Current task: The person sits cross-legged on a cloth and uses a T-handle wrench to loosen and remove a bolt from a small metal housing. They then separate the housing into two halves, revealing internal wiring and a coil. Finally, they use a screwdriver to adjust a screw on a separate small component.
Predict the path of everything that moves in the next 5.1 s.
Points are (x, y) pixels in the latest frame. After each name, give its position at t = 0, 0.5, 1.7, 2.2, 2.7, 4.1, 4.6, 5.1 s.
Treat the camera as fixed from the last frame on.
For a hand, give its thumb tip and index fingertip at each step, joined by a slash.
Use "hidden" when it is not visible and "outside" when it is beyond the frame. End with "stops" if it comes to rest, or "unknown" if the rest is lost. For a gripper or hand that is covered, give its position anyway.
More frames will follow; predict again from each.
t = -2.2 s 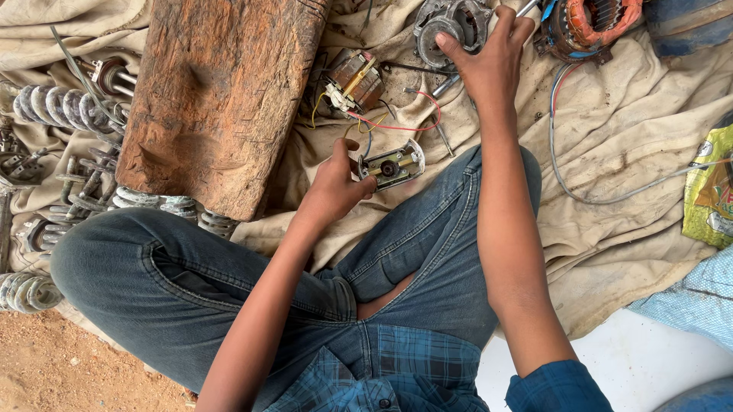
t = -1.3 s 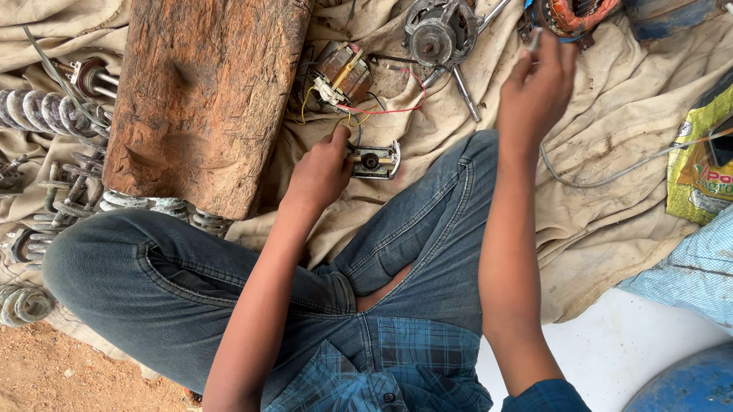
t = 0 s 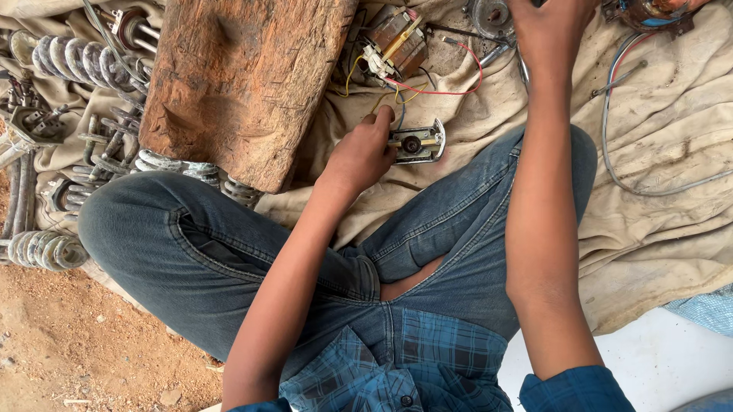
small metal motor end bracket: (415, 144) (411, 147) (404, 144) (415, 152) (422, 152) (400, 156) (407, 162) (417, 148)
left hand: (389, 150)/(385, 121) (388, 154)/(378, 132) (387, 138)/(367, 126) (401, 141)/(380, 126) (405, 141)/(386, 126) (368, 137)/(377, 134) (401, 145)/(382, 132) (412, 151)/(395, 109)

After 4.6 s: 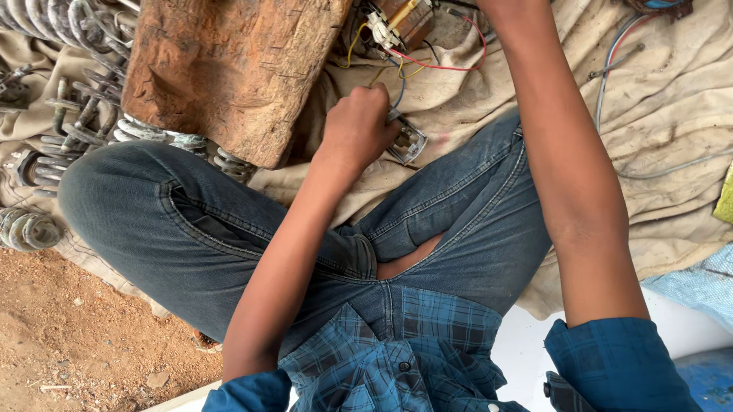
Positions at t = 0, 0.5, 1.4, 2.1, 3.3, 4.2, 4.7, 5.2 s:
small metal motor end bracket: (402, 140) (412, 126) (431, 146) (431, 147) (431, 145) (434, 148) (425, 144) (413, 141)
green-handled screwdriver with yellow shaft: hidden (699, 108) (617, 185) (611, 186) (604, 202) (600, 198) (595, 186) (594, 206)
left hand: (397, 123)/(377, 108) (407, 129)/(390, 84) (417, 110)/(418, 119) (416, 122)/(428, 132) (418, 107)/(421, 116) (436, 119)/(433, 127) (416, 100)/(417, 121) (403, 100)/(406, 118)

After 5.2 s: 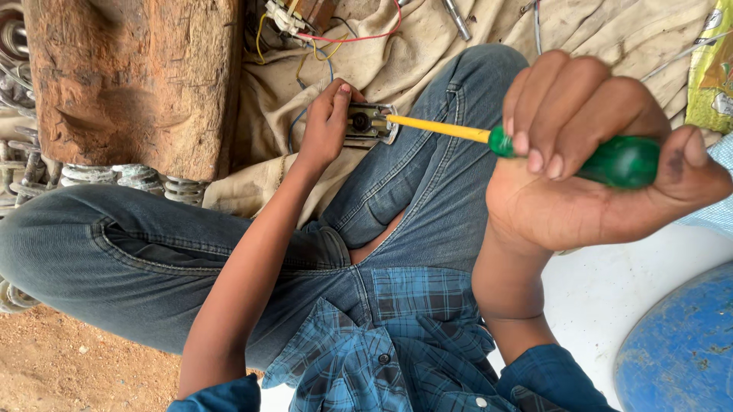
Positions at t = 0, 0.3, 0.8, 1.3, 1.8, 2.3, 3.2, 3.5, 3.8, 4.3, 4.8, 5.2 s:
small metal motor end bracket: (368, 124) (365, 122) (362, 112) (344, 96) (354, 103) (357, 106) (356, 98) (355, 99) (361, 110) (366, 120) (361, 94) (363, 95)
green-handled screwdriver with yellow shaft: (510, 142) (501, 148) (490, 137) (466, 79) (473, 6) (478, 19) (463, 53) (485, 27) (586, 63) (579, 54) (517, 70) (495, 69)
left hand: (344, 85)/(356, 102) (344, 85)/(357, 102) (332, 71)/(345, 94) (306, 58)/(321, 79) (329, 63)/(336, 86) (337, 65)/(342, 86) (330, 54)/(341, 81) (331, 56)/(341, 81) (357, 87)/(355, 77) (353, 104)/(371, 93) (352, 90)/(348, 79) (355, 90)/(353, 82)
right hand: (688, 246)/(587, 138) (632, 275)/(611, 139) (614, 237)/(610, 127) (654, 104)/(585, 15) (641, 50)/outside (649, 80)/outside (524, 76)/outside (682, 7)/outside outside outside/(682, 14) outside/(585, 44) outside/(557, 33)

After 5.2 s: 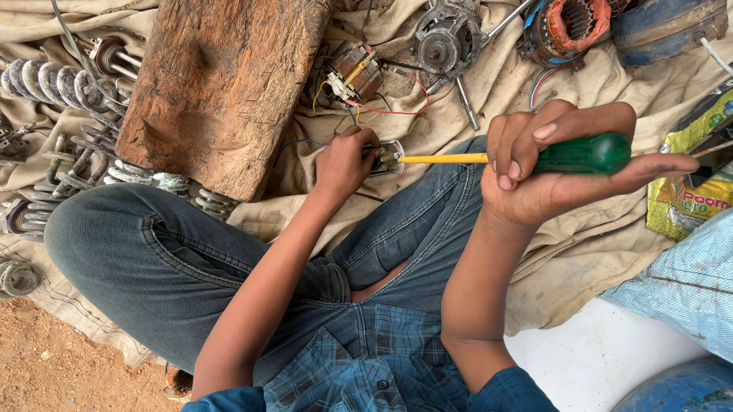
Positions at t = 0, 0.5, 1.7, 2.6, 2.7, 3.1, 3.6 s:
green-handled screwdriver with yellow shaft: (507, 157) (504, 153) (491, 152) (480, 154) (492, 153) (504, 146) (509, 145)
right hand: (695, 185)/(555, 141) (681, 171)/(548, 137) (659, 152)/(534, 133) (621, 89)/(538, 167) (652, 115)/(537, 168) (705, 154)/(557, 152) (707, 151)/(561, 147)

